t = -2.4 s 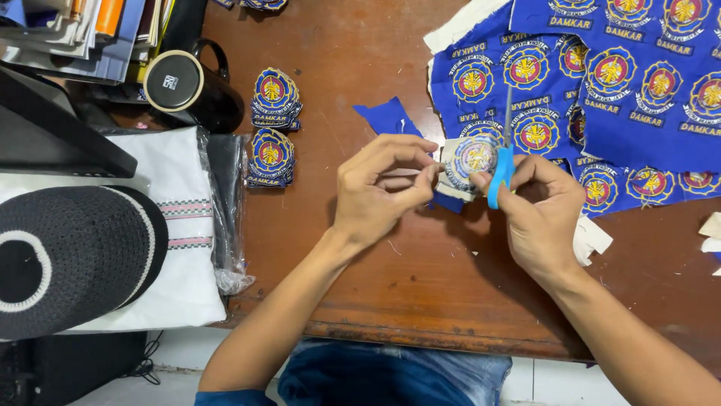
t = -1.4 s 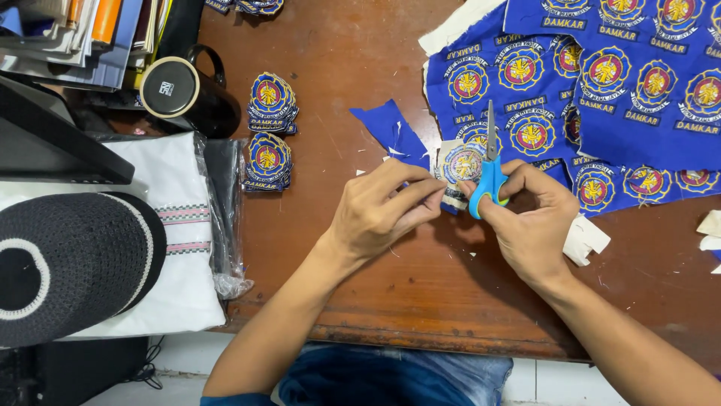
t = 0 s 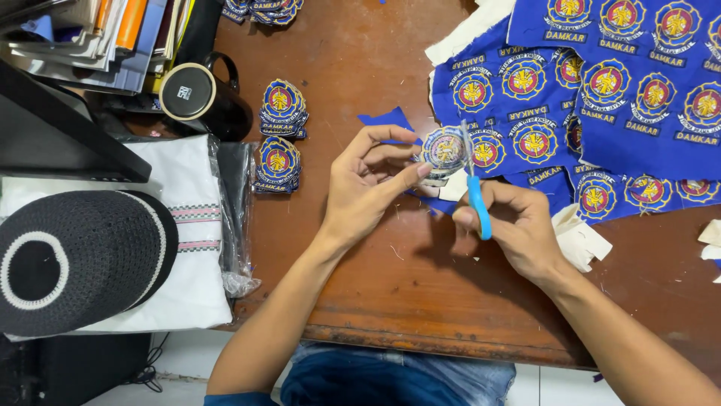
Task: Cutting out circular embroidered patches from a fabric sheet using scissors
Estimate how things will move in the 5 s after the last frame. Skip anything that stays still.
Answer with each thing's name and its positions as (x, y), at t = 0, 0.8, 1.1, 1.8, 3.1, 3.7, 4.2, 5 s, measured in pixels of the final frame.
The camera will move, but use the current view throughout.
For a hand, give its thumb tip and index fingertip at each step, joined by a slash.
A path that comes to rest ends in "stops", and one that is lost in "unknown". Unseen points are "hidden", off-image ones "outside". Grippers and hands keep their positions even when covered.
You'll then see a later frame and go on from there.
blue-handled scissors: (473, 182) (458, 198) (451, 196) (451, 196) (494, 171) (453, 201) stops
round embroidered patch with white backing: (443, 153) (447, 147) (446, 147) (447, 146) (464, 173) (451, 151) (446, 150) (443, 150)
left hand: (426, 167)/(410, 136) (437, 166)/(418, 137) (428, 160)/(412, 138) (427, 159)/(396, 155) (440, 165)/(446, 165) (419, 149)/(427, 150) stops
right hand: (449, 218)/(469, 235) (474, 221)/(463, 251) (464, 222)/(452, 248) (460, 222)/(448, 248) (468, 190)/(499, 207) (457, 226)/(458, 257) (463, 221)/(460, 256) (466, 215)/(463, 255)

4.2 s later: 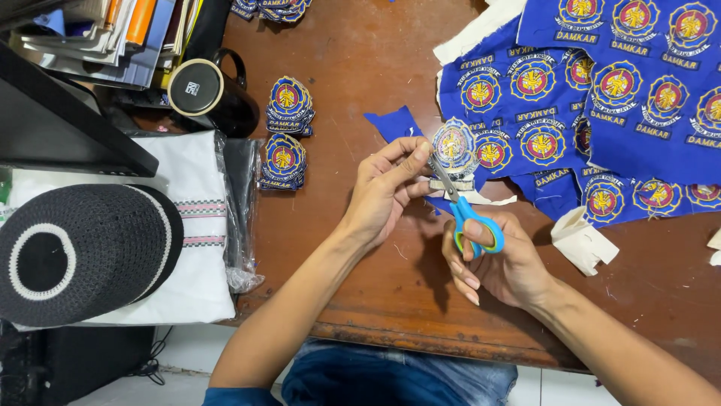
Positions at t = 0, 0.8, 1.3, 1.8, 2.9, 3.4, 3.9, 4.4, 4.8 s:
blue-handled scissors: (458, 203) (460, 202) (519, 166) (537, 151) (478, 191) (465, 180) (466, 198) (457, 204) (457, 202)
round embroidered patch with white backing: (453, 151) (450, 150) (452, 154) (487, 163) (418, 146) stops
left hand: (424, 148)/(432, 151) (422, 149)/(430, 149) (428, 155)/(432, 155) (413, 178)/(418, 186) (426, 160)/(405, 105) (422, 155)/(404, 106) (424, 155)/(420, 132) (421, 155)/(413, 131) (423, 157)/(416, 137)
right hand: (469, 222)/(465, 258) (472, 217)/(468, 257) (489, 194)/(505, 221) (502, 177)/(538, 203) (479, 216)/(501, 207) (472, 210)/(486, 193) (469, 242)/(457, 243) (478, 240)/(449, 254) (474, 236)/(450, 251)

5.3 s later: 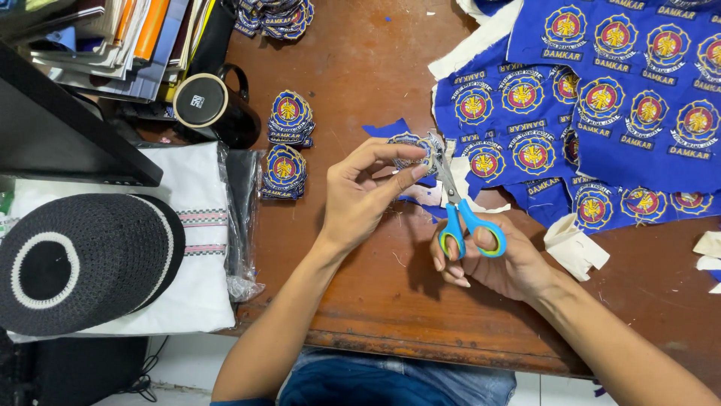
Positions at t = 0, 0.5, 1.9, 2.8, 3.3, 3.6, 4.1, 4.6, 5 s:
blue-handled scissors: (456, 204) (461, 205) (507, 169) (504, 166) (453, 213) (449, 209) (447, 209) (474, 202) (516, 166)
round embroidered patch with white backing: (417, 155) (416, 154) (444, 182) (453, 189) (423, 161) (427, 163) (427, 163) (431, 165) (465, 175)
left hand: (424, 169)/(416, 149) (423, 171)/(415, 145) (448, 191)/(446, 165) (450, 184)/(449, 180) (408, 152)/(414, 156) (412, 154)/(418, 162) (411, 157)/(419, 163) (415, 158)/(421, 163) (434, 185)/(433, 181)
right hand: (477, 232)/(447, 257) (476, 235)/(450, 254) (479, 192)/(505, 202) (487, 192)/(511, 202) (461, 239)/(450, 264) (460, 234)/(447, 259) (457, 233)/(448, 259) (455, 235)/(468, 245) (489, 192)/(516, 211)

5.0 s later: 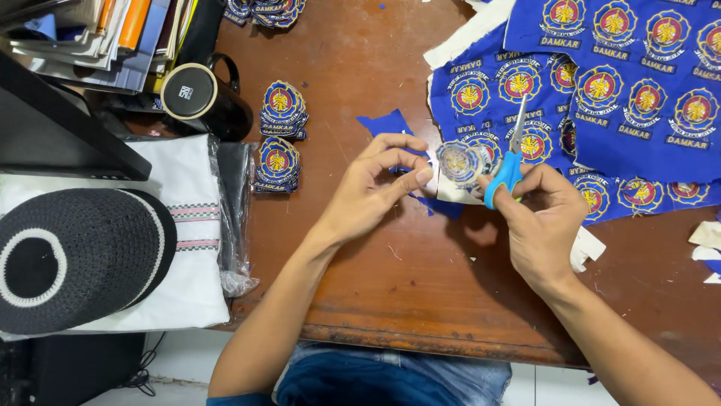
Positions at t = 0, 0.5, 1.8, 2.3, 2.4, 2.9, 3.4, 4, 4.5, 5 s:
blue-handled scissors: (513, 156) (509, 156) (454, 207) stops
round embroidered patch with white backing: (461, 165) (457, 166) (408, 157) (407, 157) (408, 157) (408, 157) (408, 157) (406, 158) (407, 155) (403, 161)
left hand: (428, 175)/(428, 171) (410, 195)/(420, 183) (403, 156)/(404, 122) (401, 155)/(401, 126) (402, 154)/(401, 126) (403, 158)/(403, 126) stops
right hand: (485, 182)/(512, 201) (479, 185)/(507, 202) (476, 240)/(451, 258) (480, 235)/(450, 262) (480, 234)/(451, 261) (476, 235)/(448, 259) (480, 236)/(453, 262) (479, 234)/(451, 260) (472, 238)/(448, 256) (479, 233)/(451, 261)

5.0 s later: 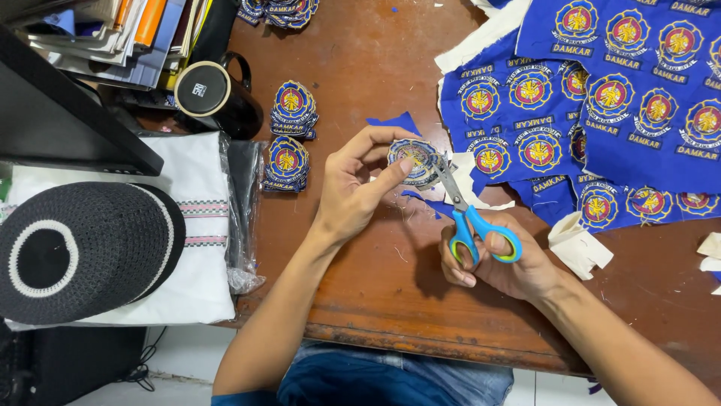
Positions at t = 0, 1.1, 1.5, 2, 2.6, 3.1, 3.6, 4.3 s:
left hand: (415, 163)/(415, 133) (411, 161)/(412, 125) (419, 159)/(415, 138) (419, 161)/(413, 141) (421, 163)/(415, 160) (419, 163)/(411, 167) (422, 161)/(418, 164) (416, 165)/(411, 164)
right hand: (490, 238)/(460, 266) (468, 252)/(453, 256) (462, 255)/(448, 258) (468, 254)/(453, 258) (466, 253)/(455, 261) (472, 251)/(451, 259) (458, 254)/(441, 257) (462, 257)/(451, 261)

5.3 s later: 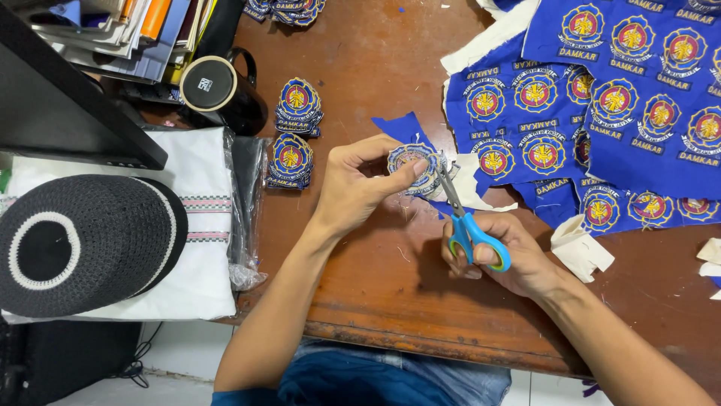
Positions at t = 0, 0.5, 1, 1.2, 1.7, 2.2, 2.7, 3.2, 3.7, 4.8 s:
blue-handled scissors: (461, 215) (460, 221) (459, 223) (460, 222) (460, 220) (454, 225) (453, 218) (455, 214) (462, 213) (504, 180)
round embroidered patch with white backing: (413, 170) (412, 173) (413, 173) (411, 172) (408, 175) (407, 176) (411, 173) (414, 169) (414, 169) (469, 179)
left hand: (424, 167)/(419, 163) (422, 170)/(416, 166) (422, 171)/(419, 169) (420, 170)/(415, 167) (419, 173)/(408, 173) (419, 174)/(407, 176) (420, 169)/(409, 170) (419, 166)/(416, 160) (417, 167)/(415, 160) (467, 191)/(471, 191)
right hand: (476, 253)/(461, 262) (478, 255)/(463, 265) (488, 260)/(463, 271) (489, 255)/(463, 271) (487, 254)/(465, 270) (470, 265)/(456, 268) (466, 260)/(449, 262) (467, 254)/(447, 257) (467, 250)/(462, 255) (486, 208)/(506, 220)

